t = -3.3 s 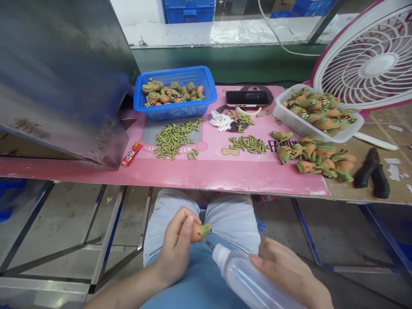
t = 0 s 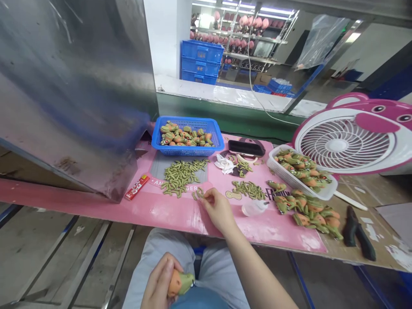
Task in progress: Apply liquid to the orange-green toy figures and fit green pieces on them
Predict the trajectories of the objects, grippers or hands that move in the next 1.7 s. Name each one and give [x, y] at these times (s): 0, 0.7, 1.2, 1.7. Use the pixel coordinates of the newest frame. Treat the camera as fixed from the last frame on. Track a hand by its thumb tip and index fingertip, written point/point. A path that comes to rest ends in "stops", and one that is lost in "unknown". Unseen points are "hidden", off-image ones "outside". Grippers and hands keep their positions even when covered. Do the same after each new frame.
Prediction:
small curved green piece: [200, 195] [217, 286] stops
right hand: [203, 199]/[203, 199] [217, 290]/[225, 282] [216, 287]/[223, 286] [228, 287]/[224, 264]

